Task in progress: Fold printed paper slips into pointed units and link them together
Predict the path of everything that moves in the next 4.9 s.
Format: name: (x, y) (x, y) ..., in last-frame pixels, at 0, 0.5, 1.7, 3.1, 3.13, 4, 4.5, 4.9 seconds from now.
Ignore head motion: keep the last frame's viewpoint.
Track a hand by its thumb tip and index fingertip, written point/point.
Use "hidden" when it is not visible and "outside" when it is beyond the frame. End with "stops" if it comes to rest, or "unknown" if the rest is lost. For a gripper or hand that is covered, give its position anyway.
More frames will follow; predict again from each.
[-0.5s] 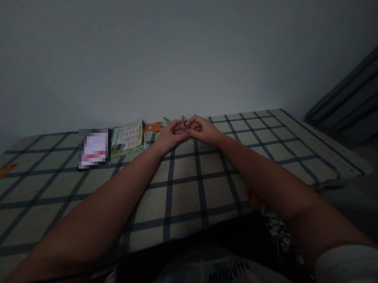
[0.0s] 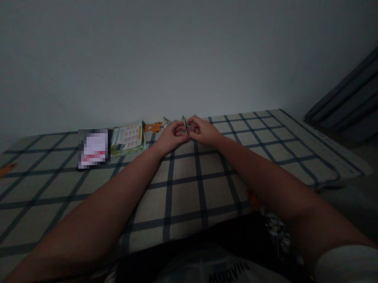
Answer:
left hand: (192, 138)/(187, 128) (192, 139)/(188, 126) (186, 124)/(186, 129) (187, 125)/(186, 125) (188, 126)/(186, 126) (188, 129)/(187, 131) stops
right hand: (189, 133)/(187, 126) (190, 130)/(189, 124) (191, 133)/(183, 127) (187, 126)/(192, 127) (186, 124)/(193, 126) (187, 125)/(193, 129) (188, 129)/(192, 132) (188, 129)/(193, 132)

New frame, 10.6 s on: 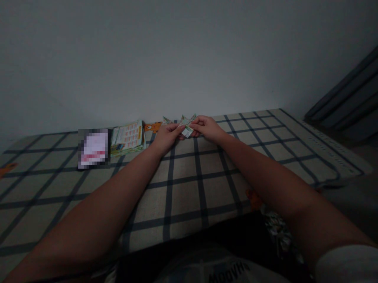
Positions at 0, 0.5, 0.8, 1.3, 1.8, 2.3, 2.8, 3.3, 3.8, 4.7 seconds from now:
left hand: (187, 126)/(186, 132) (187, 125)/(187, 129) (186, 124)/(186, 126) (188, 129)/(186, 129) (188, 130)/(184, 129) (189, 132)/(187, 131) (187, 130)/(186, 129) (190, 135)/(190, 131) (187, 131)/(187, 129) (188, 130)/(186, 130)

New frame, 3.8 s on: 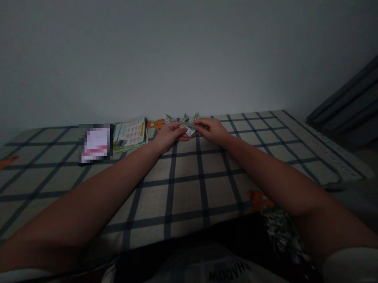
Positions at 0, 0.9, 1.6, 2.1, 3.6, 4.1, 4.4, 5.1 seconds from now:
left hand: (190, 129)/(190, 128) (191, 128)/(189, 129) (190, 128)/(189, 128) (190, 128)/(188, 128) (188, 121)/(187, 129) (191, 127)/(187, 132) (187, 120)/(188, 131) (192, 129)/(186, 135)
right hand: (193, 128)/(189, 126) (197, 129)/(191, 130) (192, 129)/(194, 120) (194, 126)/(192, 123) (192, 124)/(192, 125) (192, 126)/(192, 126) (191, 124)/(193, 125) (191, 128)/(194, 129)

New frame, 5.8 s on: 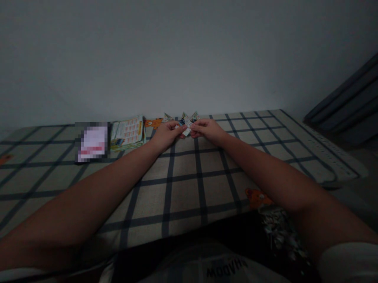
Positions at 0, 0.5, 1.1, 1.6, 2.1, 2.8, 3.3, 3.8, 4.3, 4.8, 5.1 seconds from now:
left hand: (190, 126)/(183, 132) (189, 124)/(185, 131) (186, 120)/(184, 128) (188, 127)/(182, 133) (192, 131)/(187, 135) (187, 122)/(184, 127) (191, 130)/(187, 132) (191, 129)/(187, 133) (183, 120)/(183, 115) (186, 126)/(183, 116) (187, 127)/(184, 116)

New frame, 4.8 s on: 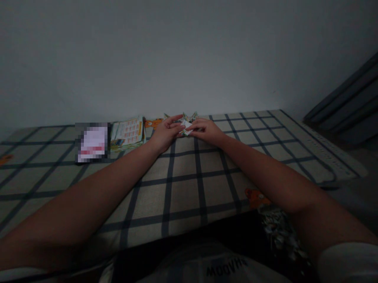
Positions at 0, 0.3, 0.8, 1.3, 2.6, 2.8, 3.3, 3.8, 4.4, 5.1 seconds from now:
left hand: (186, 126)/(183, 116) (186, 127)/(183, 117) (191, 133)/(189, 119) (191, 134)/(191, 125) (189, 127)/(187, 129) (189, 129)/(187, 131) (191, 128)/(186, 132) (191, 129)/(187, 135) (189, 126)/(184, 133) (186, 123)/(181, 130)
right hand: (187, 135)/(186, 133) (187, 133)/(187, 134) (188, 127)/(191, 125) (188, 128)/(191, 129) (187, 124)/(195, 129) (188, 120)/(195, 129) (188, 119)/(194, 130) (187, 127)/(194, 133) stops

